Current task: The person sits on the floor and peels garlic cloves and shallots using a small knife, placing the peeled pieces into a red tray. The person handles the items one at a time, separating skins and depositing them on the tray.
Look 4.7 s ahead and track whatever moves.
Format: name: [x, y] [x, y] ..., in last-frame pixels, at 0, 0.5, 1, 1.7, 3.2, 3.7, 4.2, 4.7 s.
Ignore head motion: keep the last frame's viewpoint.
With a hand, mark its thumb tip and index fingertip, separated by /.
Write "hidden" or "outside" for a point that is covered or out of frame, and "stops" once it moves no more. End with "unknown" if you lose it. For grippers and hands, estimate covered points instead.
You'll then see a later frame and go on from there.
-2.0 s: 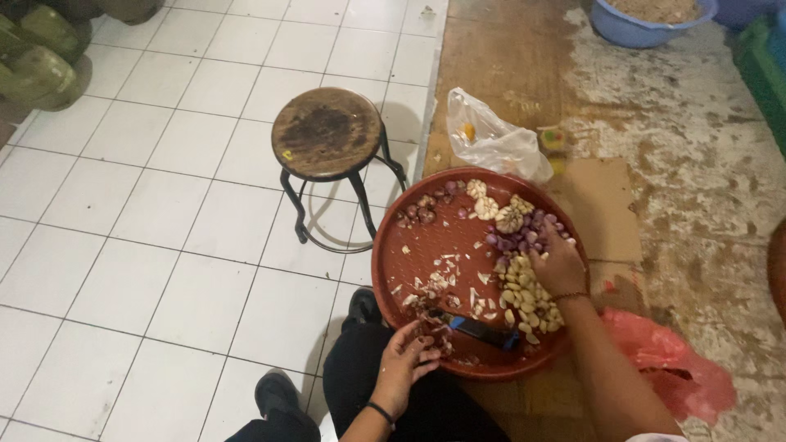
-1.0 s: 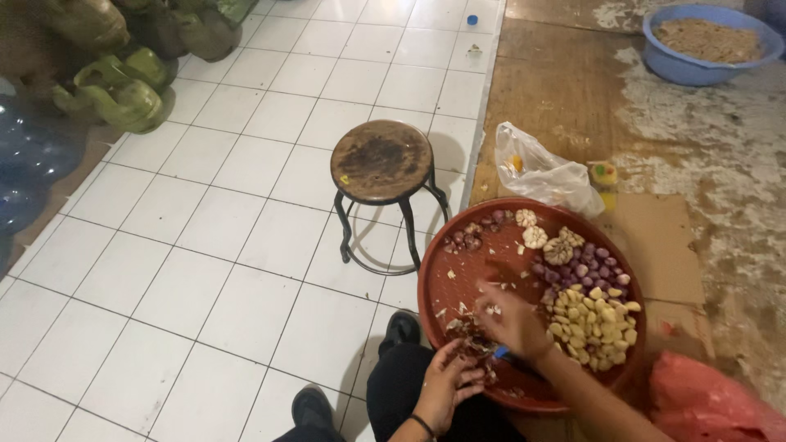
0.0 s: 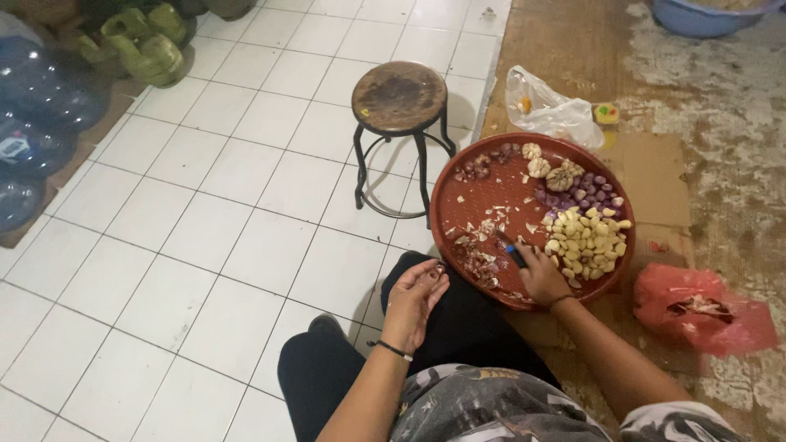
small knife with blue and black handle: [512, 250] [528, 268] [506, 278] [494, 286] [494, 298] [508, 313] [498, 297] [493, 296]
small purple shallot: [437, 269] [447, 269] [468, 262] [473, 270] [476, 277] stops
left hand: [431, 274]/[437, 262] [441, 273]/[447, 263] [459, 264]/[463, 258] [465, 272]/[468, 267] [472, 279]/[477, 269] [470, 279]/[472, 271] stops
right hand: [525, 269]/[519, 242] [522, 272]/[516, 249] [502, 270]/[490, 248] [491, 286]/[484, 265] [485, 286]/[480, 284] [495, 279]/[489, 276] [487, 292]/[482, 270] [487, 292]/[481, 274]

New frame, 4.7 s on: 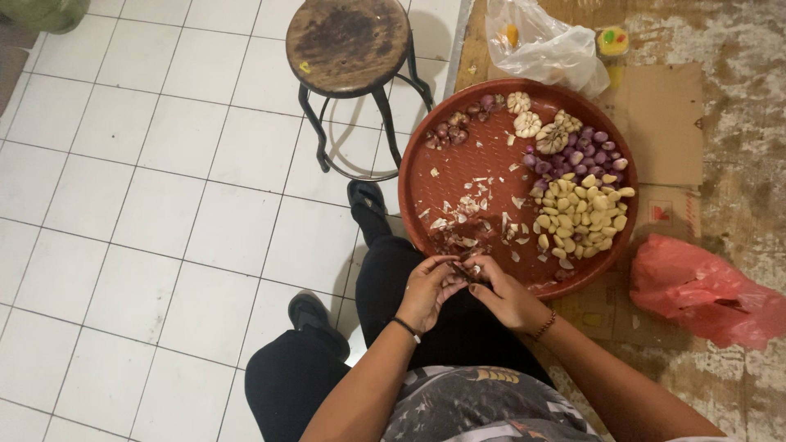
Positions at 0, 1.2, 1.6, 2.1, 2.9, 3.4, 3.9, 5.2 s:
small knife with blue and black handle: [481, 284] [497, 300] [505, 299] [500, 292] [480, 282] [509, 281] [480, 289] [478, 288]
left hand: [450, 264]/[457, 259] [464, 276]/[462, 260] stops
right hand: [473, 287]/[466, 264] [478, 269]/[469, 269] [489, 265]/[478, 260] [482, 290]/[473, 267] [471, 284]/[467, 267] [495, 274]/[496, 265] [479, 302]/[469, 263] [482, 301]/[469, 263]

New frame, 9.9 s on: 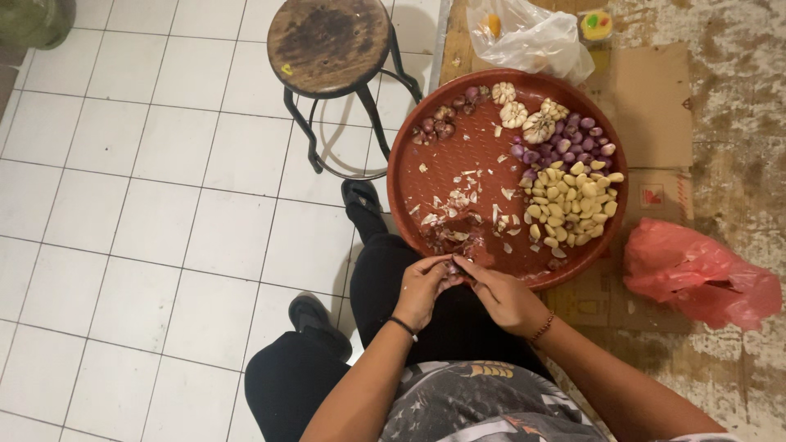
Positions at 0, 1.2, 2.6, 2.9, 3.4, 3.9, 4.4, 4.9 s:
small knife with blue and black handle: [472, 279] [502, 282] [492, 293] [480, 280] [470, 277] stops
right hand: [480, 286]/[460, 253] [490, 275]/[476, 257] [489, 277]/[474, 255] [483, 288]/[470, 253] [476, 288]/[464, 252] [472, 289]/[465, 245] [472, 287]/[460, 247] [477, 286]/[459, 253]

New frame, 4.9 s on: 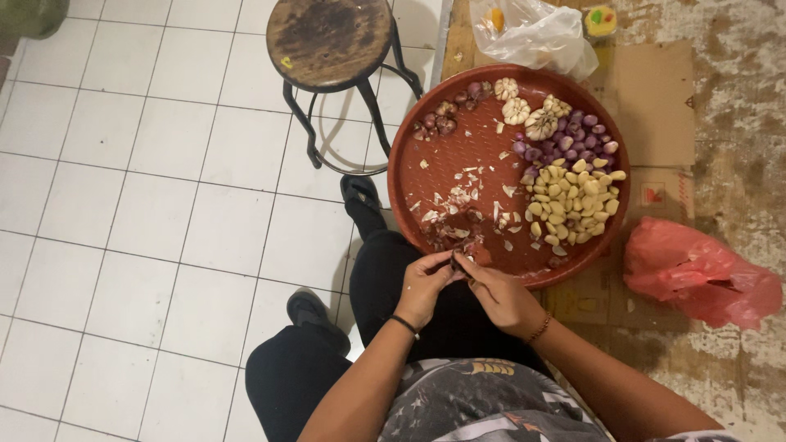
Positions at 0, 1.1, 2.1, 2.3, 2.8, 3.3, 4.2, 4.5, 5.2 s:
small knife with blue and black handle: [468, 275] [470, 276] [480, 280] [484, 279] [489, 277] [471, 279] [492, 299] [481, 283] [473, 280]
right hand: [477, 287]/[460, 253] [476, 286]/[463, 250] [482, 283]/[464, 255] [484, 279]/[466, 253] [487, 278]/[476, 246] [474, 290]/[463, 252] stops

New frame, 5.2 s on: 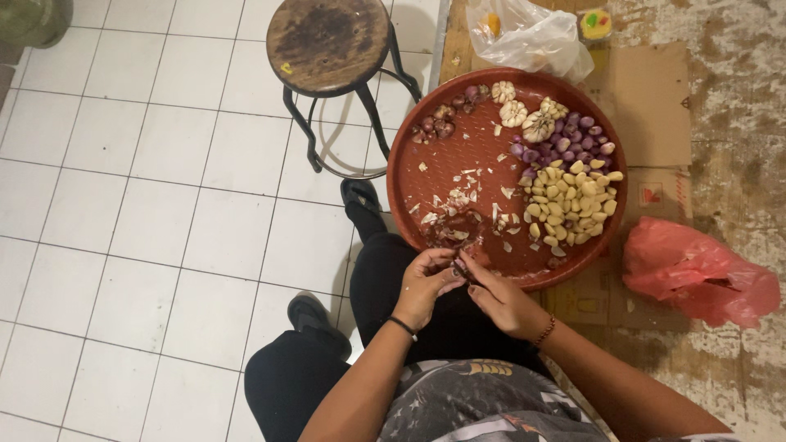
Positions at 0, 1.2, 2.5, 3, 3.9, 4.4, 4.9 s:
small knife with blue and black handle: [472, 279] [473, 279] [469, 277] [466, 277] [479, 277] [482, 277] [498, 277]
right hand: [475, 292]/[463, 255] [478, 283]/[462, 257] [472, 281]/[460, 249] [469, 287]/[460, 254] [480, 280]/[466, 250] [480, 278]/[467, 249] [487, 271]/[478, 245]

